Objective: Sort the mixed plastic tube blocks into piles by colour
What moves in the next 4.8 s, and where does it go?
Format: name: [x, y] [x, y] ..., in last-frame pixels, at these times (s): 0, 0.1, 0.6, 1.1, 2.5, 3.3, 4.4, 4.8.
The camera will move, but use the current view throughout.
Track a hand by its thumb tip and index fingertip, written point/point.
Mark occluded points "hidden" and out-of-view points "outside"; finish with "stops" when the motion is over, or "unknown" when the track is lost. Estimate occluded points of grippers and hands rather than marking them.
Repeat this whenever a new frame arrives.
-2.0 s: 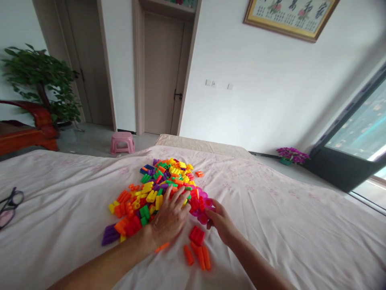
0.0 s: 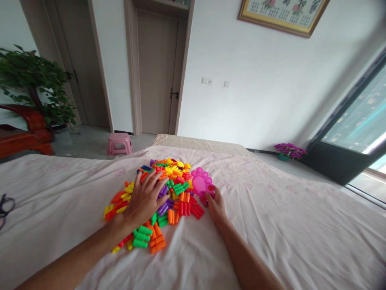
pile of colourful plastic tube blocks: [157, 201] [156, 201] [156, 200] [155, 200] [153, 194] stops
left hand: [165, 194]/[168, 181] [165, 215]/[169, 193] [159, 207]/[163, 193] [170, 190]/[172, 179] [182, 222]/[191, 212] [181, 213]/[188, 209] [183, 215]/[189, 209] [183, 214]/[185, 213]

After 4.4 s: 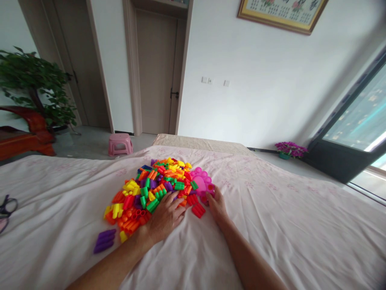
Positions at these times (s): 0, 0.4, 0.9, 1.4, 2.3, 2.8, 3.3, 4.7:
pile of colourful plastic tube blocks: [153, 194] [153, 194] [153, 194] [153, 194] [153, 193] [156, 196] [153, 202] [156, 206]
left hand: [184, 214]/[191, 208] [184, 213]/[186, 212] [184, 213]/[187, 212] [183, 212]/[186, 213] [167, 195]/[173, 192] [143, 179]/[143, 172] [146, 188]/[142, 176] [153, 191]/[151, 188]

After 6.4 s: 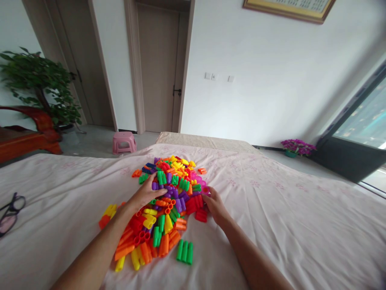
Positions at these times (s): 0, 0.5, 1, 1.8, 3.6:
pink paw-shaped plastic tray: [200, 184] [195, 186] [205, 181] [198, 196] [198, 178]
pile of colourful plastic tube blocks: [162, 206] [162, 210] [163, 211] [165, 213] [170, 210]
right hand: [201, 194]/[201, 191] [195, 194]/[194, 190] [211, 190]/[211, 183] [200, 205]/[198, 201] [195, 185]/[192, 179]

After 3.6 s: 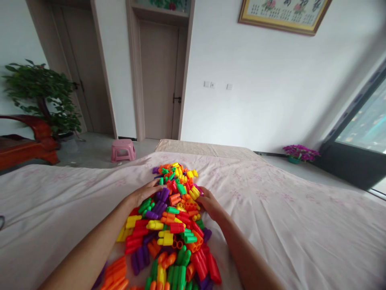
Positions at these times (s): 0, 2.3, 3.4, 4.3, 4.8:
pink paw-shaped plastic tray: [198, 191] [193, 181] [168, 174] [186, 167] [180, 182]
pile of colourful plastic tube blocks: [168, 230] [165, 225] [159, 230] [157, 228] [156, 236]
left hand: [166, 185]/[166, 179] [169, 186]/[174, 180] [134, 179]/[140, 175] [139, 184]/[146, 180] [147, 187]/[158, 186]
right hand: [196, 199]/[192, 191] [195, 188]/[192, 177] [181, 173]/[176, 169] [193, 172]/[191, 166] [193, 186]/[191, 177]

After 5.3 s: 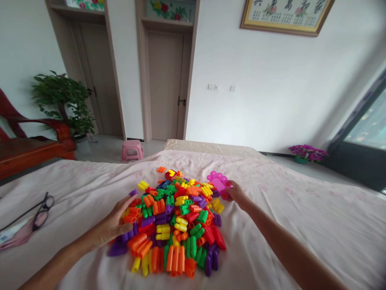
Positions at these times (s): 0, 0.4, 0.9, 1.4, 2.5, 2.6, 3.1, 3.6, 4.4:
pink paw-shaped plastic tray: [220, 184] [210, 188] [203, 181] [196, 174] [216, 216] [215, 210] [197, 177] [227, 216] [210, 220]
pile of colourful plastic tube blocks: [173, 222] [179, 217] [182, 219] [181, 222] [182, 221] [181, 224] [178, 227] [174, 216] [167, 200]
left hand: [132, 224]/[137, 196] [157, 236]/[153, 198] [179, 201]/[169, 179] [174, 178]/[175, 168] [193, 226]/[197, 203] [190, 218]/[194, 196] [169, 187]/[172, 171] outside [193, 222]/[195, 221]
right hand: [225, 191]/[224, 185] [211, 198]/[210, 193] [201, 199]/[198, 192] [207, 185]/[204, 173] [214, 229]/[211, 222] [213, 223]/[208, 216] [208, 192]/[204, 181] [237, 225]/[234, 216] [216, 225]/[213, 220]

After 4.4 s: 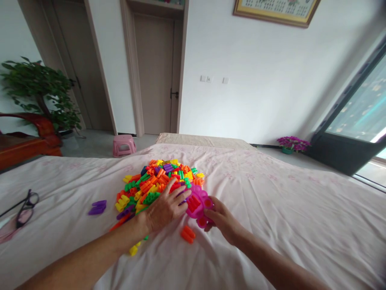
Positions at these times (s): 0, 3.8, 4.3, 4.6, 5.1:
pink paw-shaped plastic tray: [199, 205] [216, 180] [216, 180] [217, 178] [218, 176]
right hand: [203, 210]/[202, 206] [221, 188]/[220, 183] [221, 188]/[220, 183] unknown

